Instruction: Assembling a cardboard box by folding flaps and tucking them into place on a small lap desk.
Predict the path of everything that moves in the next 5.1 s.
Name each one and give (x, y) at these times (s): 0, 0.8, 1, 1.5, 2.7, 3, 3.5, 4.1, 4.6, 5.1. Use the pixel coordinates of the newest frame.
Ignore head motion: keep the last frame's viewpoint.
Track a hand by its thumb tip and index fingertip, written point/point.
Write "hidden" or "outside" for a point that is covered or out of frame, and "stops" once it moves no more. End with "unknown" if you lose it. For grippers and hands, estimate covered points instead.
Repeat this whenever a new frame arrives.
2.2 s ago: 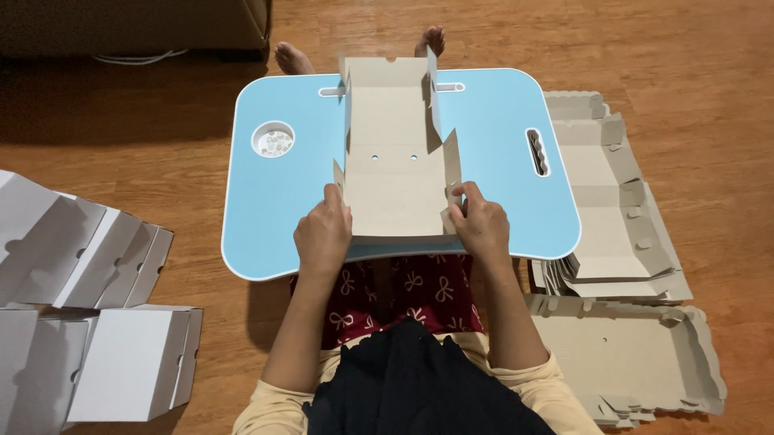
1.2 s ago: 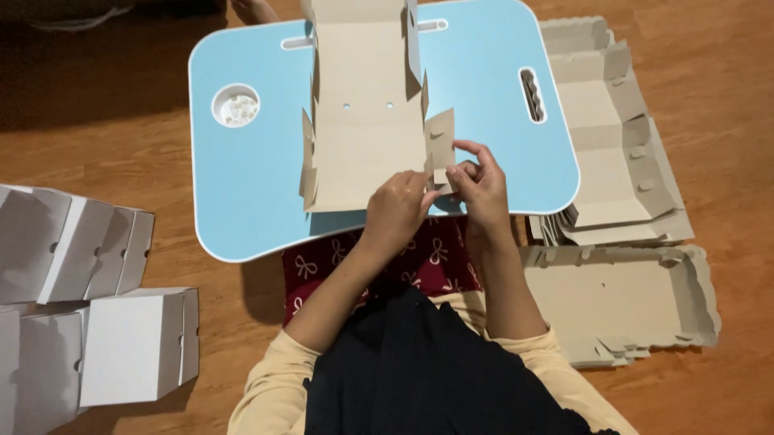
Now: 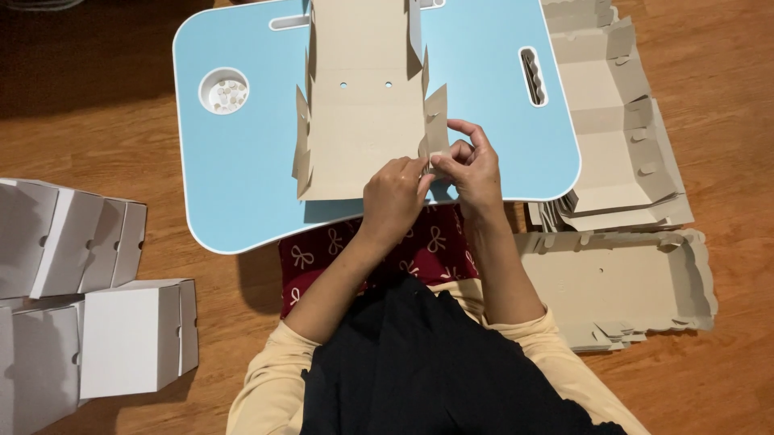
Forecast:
white folding cardboard box with brown inside: (366, 92) (361, 92) (360, 93) (359, 101) (384, 96) (383, 95) (374, 97) (367, 102) (367, 95) (368, 79)
left hand: (432, 179)/(424, 162) (430, 178)/(424, 153) (432, 187)/(430, 155) (292, 165)/(285, 157) (364, 183)/(352, 167) (363, 182)/(353, 166) (363, 180)/(349, 164) (338, 183)/(321, 167) (327, 177)/(327, 167) (374, 118)/(381, 108)
right hand: (429, 159)/(447, 123) (441, 150)/(432, 159) (434, 159)/(429, 155) (442, 156)/(438, 143) (396, 189)/(391, 165) (394, 189)/(386, 166) (369, 198)/(363, 176) (434, 156)/(427, 123) (460, 59)/(451, 58) (434, 77)/(421, 66)

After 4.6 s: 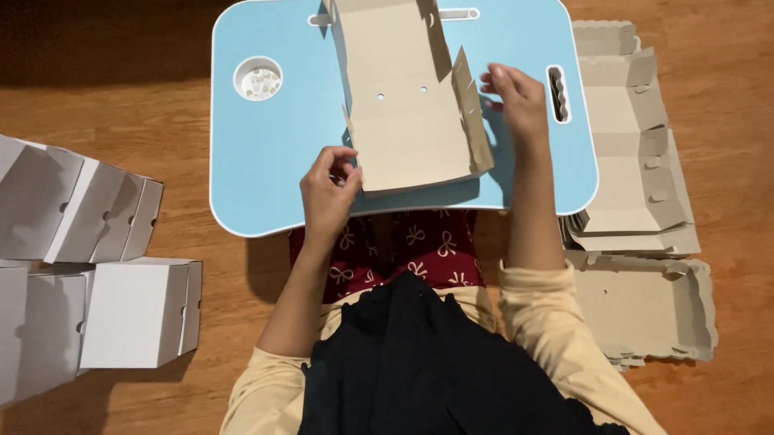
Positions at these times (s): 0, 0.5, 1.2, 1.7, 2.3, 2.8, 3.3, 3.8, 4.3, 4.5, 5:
white folding cardboard box with brown inside: (404, 94) (402, 80) (392, 84) (390, 80) (387, 87) (387, 88) (392, 90) (389, 86) (394, 98) (403, 95) (406, 90)
left hand: (356, 170)/(357, 160) (409, 117)/(417, 108) (455, 58)/(459, 34) (440, 79)/(454, 80) (430, 109)/(442, 100) (431, 114)/(442, 107) (448, 123)/(455, 109) (386, 107)/(399, 72) (343, 115)/(325, 106) (345, 126)/(330, 110) (342, 131)/(341, 113)
right hand: (496, 68)/(486, 68) (467, 84)/(454, 73) (469, 103)/(469, 89) (477, 103)/(482, 89) (460, 107)/(468, 93) (456, 110)/(465, 95) (460, 104)/(468, 98) (452, 106)/(455, 98) (428, 95)/(427, 79) (354, 130)/(341, 106) (382, 122)/(370, 101)

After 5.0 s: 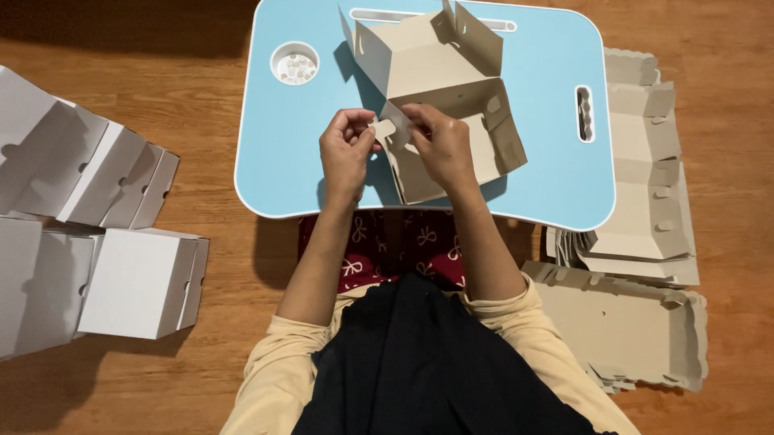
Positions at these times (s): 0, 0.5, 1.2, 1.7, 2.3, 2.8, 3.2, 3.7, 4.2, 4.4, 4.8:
right hand: (412, 128)/(403, 106) (411, 131)/(407, 108) (409, 135)/(401, 113) (409, 130)/(400, 118) (410, 129)/(406, 128) (408, 133)/(405, 124) (406, 133)/(396, 122) (400, 138)/(396, 129) (403, 131)/(399, 114) (411, 130)/(405, 112) (409, 134)/(402, 113)

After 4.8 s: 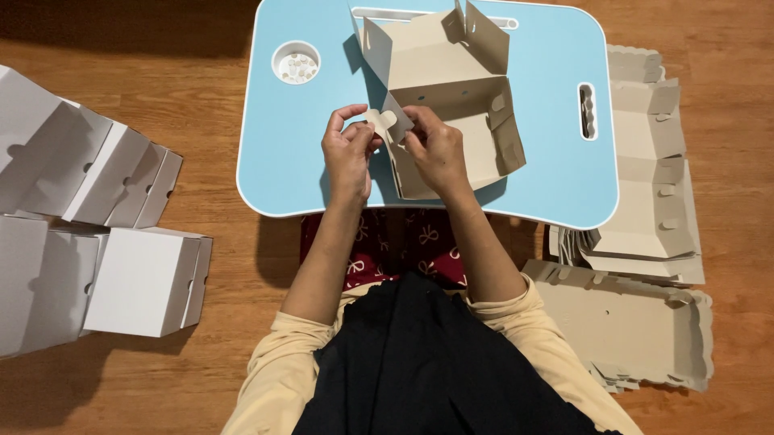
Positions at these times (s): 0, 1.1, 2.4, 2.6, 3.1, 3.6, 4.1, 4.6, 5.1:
white folding cardboard box with brown inside: (444, 98) (443, 97) (441, 96) (442, 77) (455, 70) (449, 83) (431, 91) (429, 102) (426, 110)
left hand: (371, 128)/(366, 109) (385, 116)/(379, 100) (396, 76)/(370, 53) (396, 87)/(368, 41) (418, 121)/(374, 36) (383, 83)/(369, 39) (459, 149)/(456, 124) (497, 147)/(493, 148) (496, 138)/(499, 140)
right hand: (410, 134)/(402, 112) (400, 128)/(396, 115) (527, 41)/(502, 40) (513, 70)/(514, 22) (487, 81)/(530, 6) (491, 90)/(530, 21) (473, 102)/(521, 39) (492, 127)/(519, 85) (516, 121)/(519, 108)

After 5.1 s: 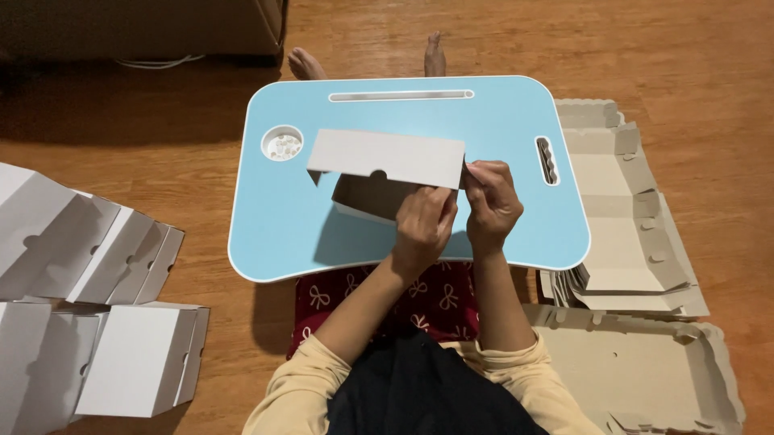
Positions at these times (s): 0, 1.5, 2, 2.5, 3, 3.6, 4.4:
white folding cardboard box with brown inside: (389, 173) (378, 141) (377, 143) (376, 147) (419, 176) (427, 178) (434, 171)
left hand: (451, 191)/(453, 192) (428, 162)/(431, 160) (429, 168)/(432, 164) (435, 179)/(437, 168) (403, 206)/(402, 195) (394, 193)/(349, 151) (376, 196)/(364, 165)
right hand: (468, 175)/(468, 165) (444, 165)/(461, 144) (442, 168)/(460, 143) (438, 175)/(445, 167) (496, 152)/(498, 143) (503, 152)/(510, 139) (388, 193)/(400, 211)

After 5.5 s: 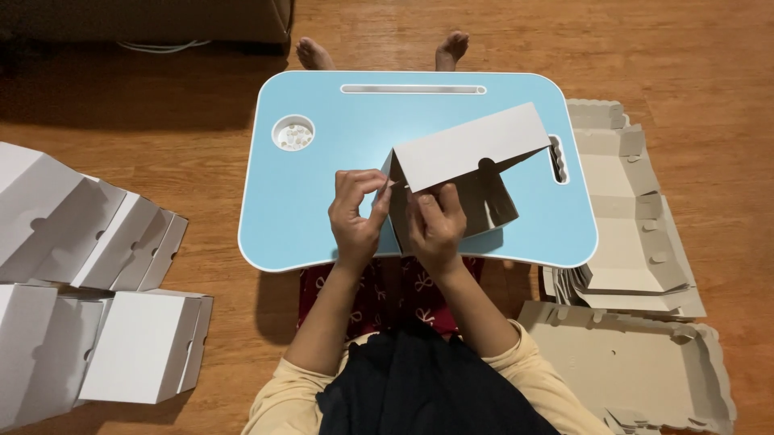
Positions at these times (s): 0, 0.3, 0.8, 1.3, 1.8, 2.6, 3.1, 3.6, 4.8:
white folding cardboard box with brown inside: (462, 173) (467, 170) (469, 166) (470, 152) (470, 155) (467, 170) (467, 176) (478, 180) (450, 185)
left hand: (389, 186)/(393, 182) (396, 185)/(396, 182) (400, 184)/(402, 183) (408, 178)/(410, 177) (409, 181)/(410, 179) (406, 183)/(406, 181) (399, 182)/(398, 176) (408, 195)/(407, 175) (387, 170)/(379, 183)
right hand: (415, 193)/(410, 203) (414, 192)/(413, 200) (417, 192)/(416, 200) (423, 184)/(423, 194) (422, 185)/(423, 197) (411, 192)/(417, 193) (407, 190)/(414, 174) (403, 184)/(410, 176) (488, 193)/(525, 138)

